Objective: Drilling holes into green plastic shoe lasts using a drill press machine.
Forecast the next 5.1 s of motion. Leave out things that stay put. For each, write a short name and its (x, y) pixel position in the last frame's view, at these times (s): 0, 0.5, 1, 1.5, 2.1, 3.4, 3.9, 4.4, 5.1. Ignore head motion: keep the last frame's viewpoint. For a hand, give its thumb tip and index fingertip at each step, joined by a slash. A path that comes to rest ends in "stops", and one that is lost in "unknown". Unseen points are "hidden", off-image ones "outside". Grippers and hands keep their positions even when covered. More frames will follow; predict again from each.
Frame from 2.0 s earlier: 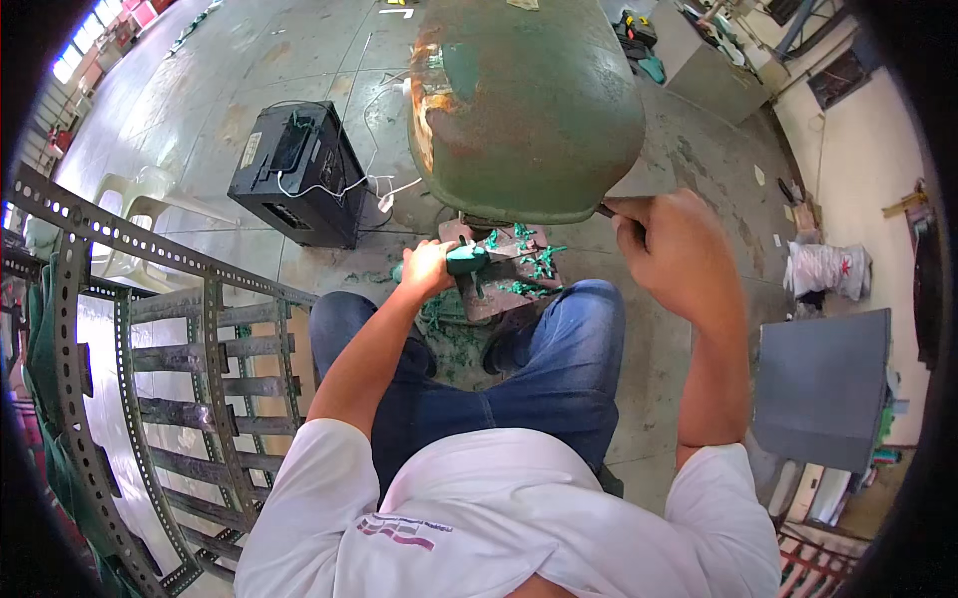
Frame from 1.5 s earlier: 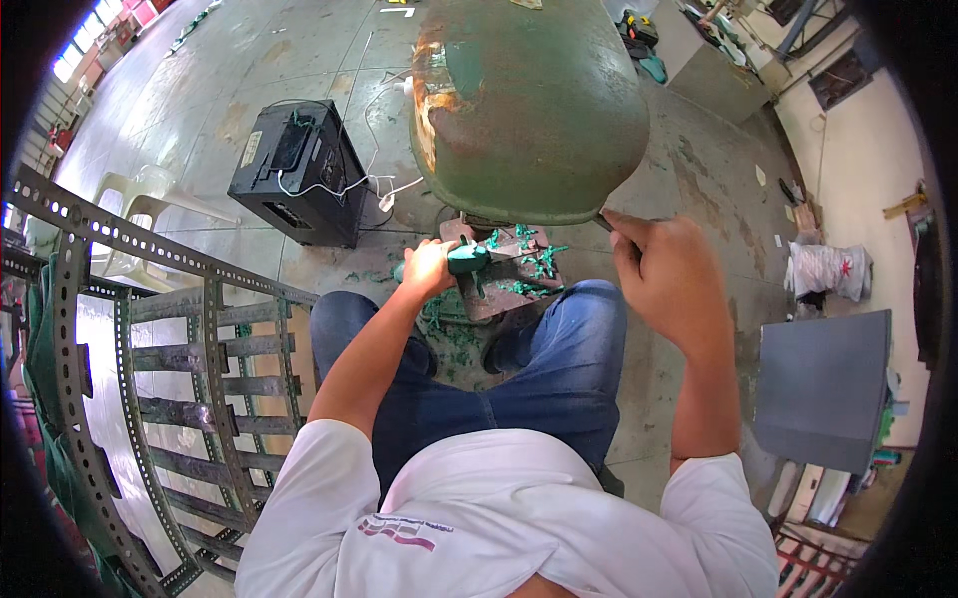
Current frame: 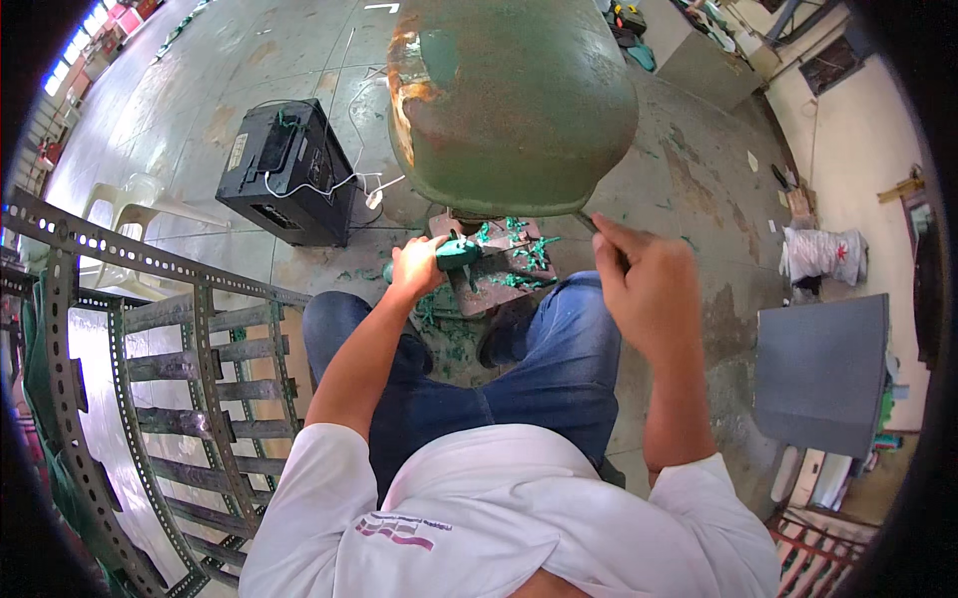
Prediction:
green plastic shoe last: (440, 257) (442, 257) (440, 258) (442, 261) (435, 263) (432, 278) (438, 373) (316, 333) (36, 320)
drill press feed lever with black knob: (590, 224) (620, 191) (619, 186) (618, 186) (618, 186) (617, 185) (640, 197) stops
left hand: (439, 278)/(445, 237) (437, 277)/(445, 238) (436, 277)/(446, 241) (436, 278)/(445, 242) (436, 284)/(444, 244) (425, 300)/(445, 265) (425, 386)/(460, 347) (336, 375)/(257, 304) (47, 315)/(41, 306)
right hand: (602, 242)/(599, 216) (636, 169)/(633, 171) (635, 166)/(632, 169) (635, 166)/(632, 169) (636, 165)/(633, 168) (630, 161)/(629, 166) (453, 371)/(425, 364) (372, 385)/(343, 329) (433, 367)/(405, 349)

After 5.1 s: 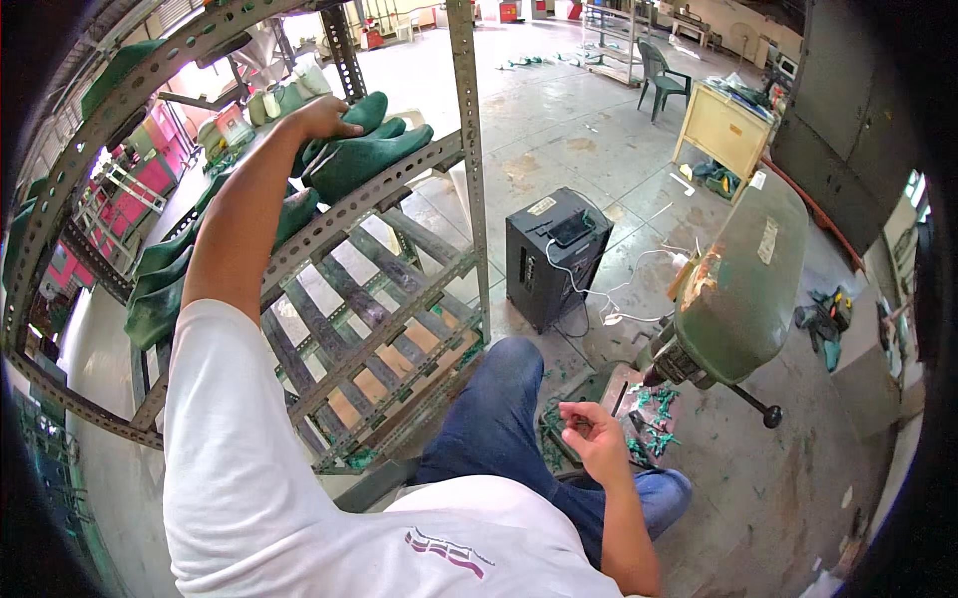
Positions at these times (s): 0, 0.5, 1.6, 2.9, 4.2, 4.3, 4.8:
green plastic shoe last: (371, 133) (342, 132) (412, 94) (592, 404) (604, 395) stops
left hand: (359, 133)/(351, 122) (350, 135)/(329, 149) (361, 141)/(337, 71) (580, 418)/(610, 401) (589, 410)/(616, 390) stops
right hand: (563, 434)/(562, 408) (576, 439)/(575, 419) (563, 433)/(562, 414) (690, 431)/(687, 427) (752, 411)/(747, 402) (752, 411)/(746, 402) (743, 421)/(741, 409)

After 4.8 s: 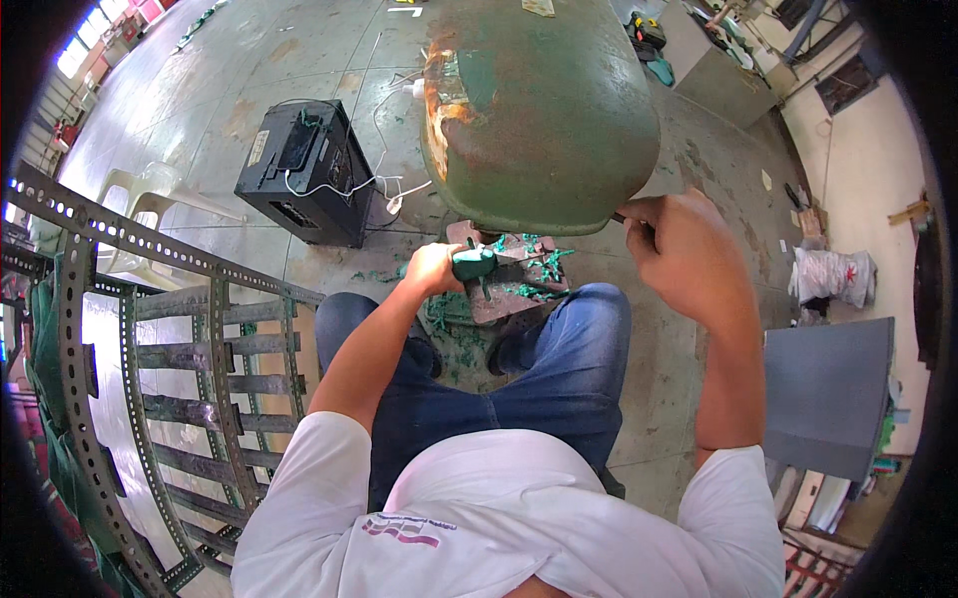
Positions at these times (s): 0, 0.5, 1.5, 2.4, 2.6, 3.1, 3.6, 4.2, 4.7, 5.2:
drill press feed lever with black knob: (624, 220) (617, 233) (614, 243) (610, 249) (607, 250) (602, 253) (589, 271) (558, 260) (553, 260) (542, 210)
right hand: (641, 231)/(627, 213) (630, 247)/(619, 223) (624, 259)/(610, 227) (618, 270)/(608, 236) (617, 271)/(608, 236) (606, 283)/(602, 244) (584, 292)/(590, 257) (574, 249)/(551, 245) (567, 258)/(555, 259) (557, 196)/(549, 198)

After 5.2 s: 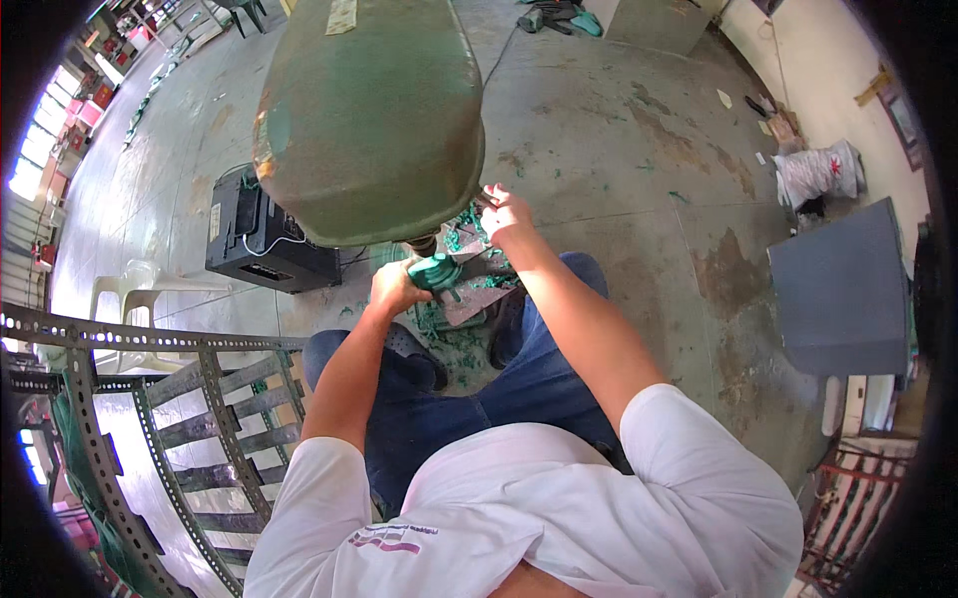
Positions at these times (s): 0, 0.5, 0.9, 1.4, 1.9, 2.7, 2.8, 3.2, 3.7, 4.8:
green plastic shoe last: (424, 275) (419, 277) (419, 277) (421, 278) (417, 282) (432, 371) (422, 377) (306, 365) hidden hidden
green plastic shoe last: hidden hidden hidden hidden hidden (83, 461) (83, 461) (83, 461) (83, 461) (83, 432)
drill press feed lever with black knob: (488, 199) hidden hidden hidden (494, 236) (532, 167) stops
left hand: (428, 298)/(422, 259) (425, 301)/(416, 269) (425, 303)/(419, 264) (427, 301)/(421, 266) (426, 301)/(422, 262) (426, 394)/(441, 357) (420, 407)/(437, 362) (331, 376)/(296, 347) unknown
right hand: (500, 180)/(491, 185) (488, 133)/(478, 141) (485, 120)/(476, 129) (483, 105)/(474, 114) (511, 219)/(507, 230) (446, 373)/(440, 360) (434, 398)/(422, 377) (380, 426)/(343, 350) (422, 363)/(412, 356) (444, 345)/(437, 339)

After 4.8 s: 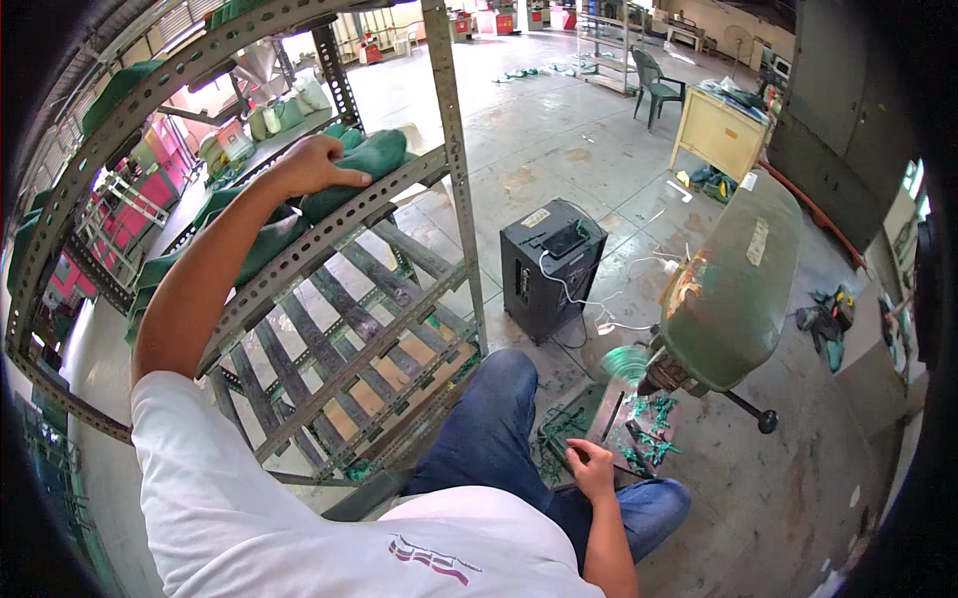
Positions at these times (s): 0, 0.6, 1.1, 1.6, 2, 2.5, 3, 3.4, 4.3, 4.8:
green plastic shoe last: (356, 167) (416, 223) (559, 422) (583, 442) (588, 409) (600, 408) stops
drill press feed lever with black knob: (748, 408) (748, 408) (748, 408) (748, 408) (748, 408) (741, 400) (737, 405) (733, 406) (721, 419) (717, 422)
left hand: (363, 181)/(327, 170) (462, 276)/(406, 185) (566, 419)/(547, 399) (566, 452)/(599, 432) (577, 422)/(606, 406) (586, 418)/(611, 398) stops
right hand: (570, 450)/(570, 442) (540, 440)/(548, 413) (570, 449)/(581, 438) (607, 445)/(598, 445) (741, 442)/(729, 434) (749, 405)/(748, 406) (745, 416)/(741, 416) (740, 420)/(739, 425) (721, 433)/(723, 425) (715, 437)/(720, 424)

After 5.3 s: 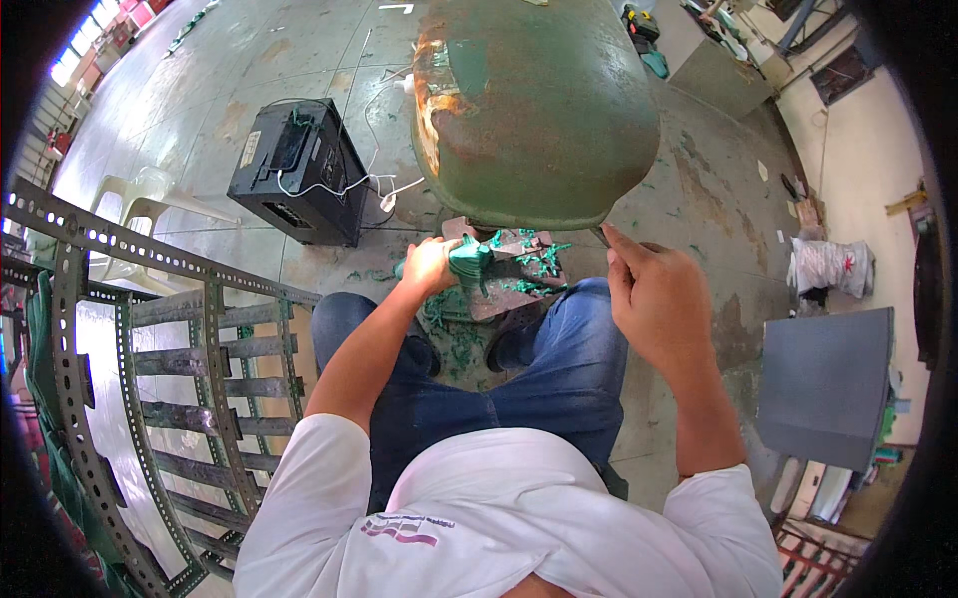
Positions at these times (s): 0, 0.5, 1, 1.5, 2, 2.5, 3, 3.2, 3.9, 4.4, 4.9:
drill press feed lever with black knob: (603, 241) (600, 243) (594, 247) (584, 255) (557, 253) (545, 245) (534, 212) (534, 201) hidden hidden (567, 269)
right hand: (613, 257)/(607, 229) (609, 265)/(604, 236) (603, 274)/(600, 242) (587, 284)/(588, 250) (575, 246)/(556, 243) (556, 237)/(545, 240) (551, 198)/(541, 199) (552, 189)/(540, 188) (565, 134)/(556, 134) (567, 116)/(560, 116) (593, 285)/(585, 289)

